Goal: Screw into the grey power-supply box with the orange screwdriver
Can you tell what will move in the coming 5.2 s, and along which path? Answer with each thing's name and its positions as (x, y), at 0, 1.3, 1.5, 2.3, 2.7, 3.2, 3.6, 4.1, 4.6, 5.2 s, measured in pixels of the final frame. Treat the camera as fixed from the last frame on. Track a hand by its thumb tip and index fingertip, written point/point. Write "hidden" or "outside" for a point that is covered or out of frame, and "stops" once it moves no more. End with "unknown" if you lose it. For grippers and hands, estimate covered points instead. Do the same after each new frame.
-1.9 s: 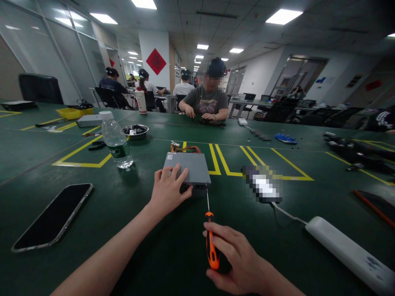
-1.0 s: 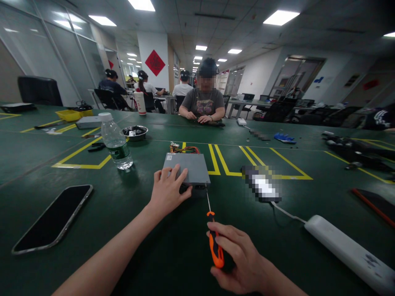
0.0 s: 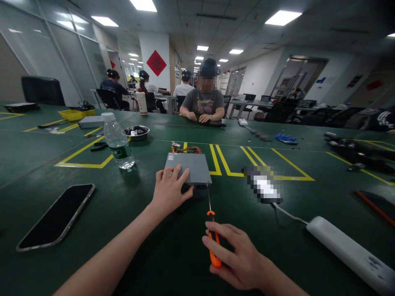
orange and black screwdriver: (212, 227) (201, 227) (198, 230) (198, 229) (199, 229) (196, 229) (197, 230) (198, 229) (196, 229) (200, 228)
right hand: (217, 269)/(207, 242) (204, 268)/(196, 243) (197, 271)/(195, 248) (200, 265)/(192, 246) (201, 268)/(194, 243) (201, 269)/(192, 246) (200, 269)/(193, 248) (203, 270)/(194, 248) (200, 267)/(191, 249) (201, 264)/(199, 246)

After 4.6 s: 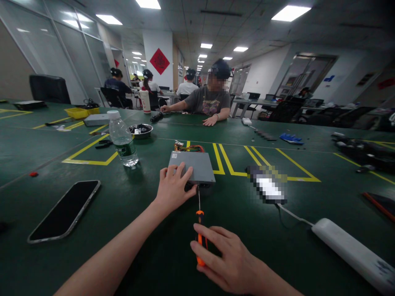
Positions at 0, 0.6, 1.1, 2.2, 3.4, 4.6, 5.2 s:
orange and black screwdriver: (201, 227) (204, 226) (209, 224) (200, 226) (225, 224) (220, 226) (218, 226)
right hand: (204, 264)/(195, 246) (205, 261)/(203, 243) (208, 259)/(208, 240) (203, 268)/(196, 243) (234, 255)/(231, 239) (217, 259)/(216, 240) (220, 265)/(215, 239)

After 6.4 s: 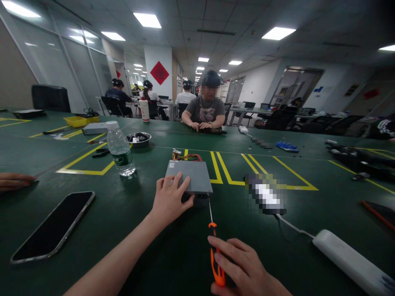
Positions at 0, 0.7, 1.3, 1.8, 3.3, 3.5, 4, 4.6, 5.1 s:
orange and black screwdriver: (214, 239) (221, 239) (218, 239) (218, 238) (210, 232) (204, 235) (202, 237) (205, 233) (200, 234)
right hand: (217, 286)/(211, 258) (224, 265)/(220, 248) (214, 257)/(218, 242) (217, 252)/(221, 243) (212, 242)/(210, 239) (204, 251)/(202, 241) (201, 257)/(199, 235) (207, 261)/(196, 245) (199, 285)/(193, 268)

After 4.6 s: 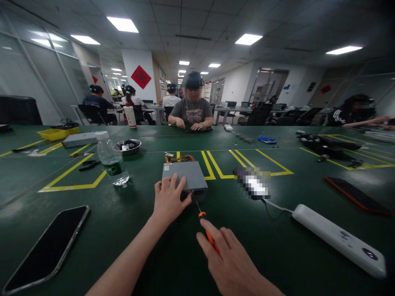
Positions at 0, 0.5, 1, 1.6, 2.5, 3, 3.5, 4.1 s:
orange and black screwdriver: (206, 224) (201, 226) (203, 228) (203, 229) (205, 226) (202, 229) (200, 231) (220, 226)
right hand: (210, 246)/(199, 236) (206, 268)/(198, 256) (212, 265)/(201, 252) (208, 269)/(205, 252) (211, 267)/(206, 242) (208, 270)/(202, 245) (203, 270)/(194, 250) (231, 255)/(226, 241)

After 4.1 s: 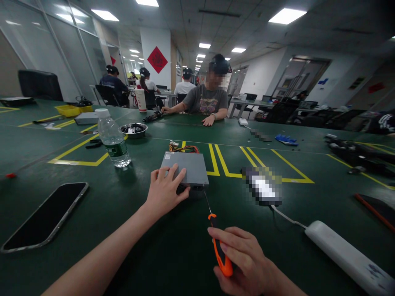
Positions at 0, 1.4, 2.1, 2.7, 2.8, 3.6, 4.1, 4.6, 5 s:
orange and black screwdriver: (215, 231) (216, 229) (210, 230) (204, 230) (205, 230) (203, 229) (202, 229) (203, 228) (197, 229)
right hand: (222, 267)/(219, 252) (223, 262)/(219, 248) (216, 270)/(205, 248) (203, 274)/(196, 251) (202, 275)/(199, 253) (199, 269)/(193, 245) (200, 267)/(196, 246) (203, 267)/(199, 246) (199, 276)/(196, 252)

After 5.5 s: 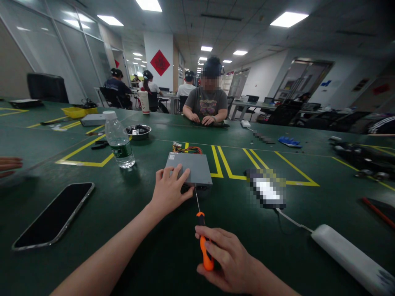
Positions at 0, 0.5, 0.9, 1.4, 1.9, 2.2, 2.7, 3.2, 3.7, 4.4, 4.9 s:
orange and black screwdriver: (202, 229) (197, 229) (197, 229) (199, 229) (200, 229) (196, 230) (201, 229) (200, 230) (199, 229) (220, 228) (216, 227)
left hand: (191, 187)/(190, 171) (190, 187)/(189, 172) (188, 191)/(188, 180) stops
right hand: (203, 269)/(200, 245) (190, 278)/(192, 255) (194, 272)/(194, 255) (199, 268)/(197, 249) (199, 271)/(199, 249) (199, 269)/(194, 249) (199, 267)/(198, 248) (197, 274)/(198, 248) (196, 267)/(198, 247) (224, 256)/(221, 243) (222, 265)/(215, 242)

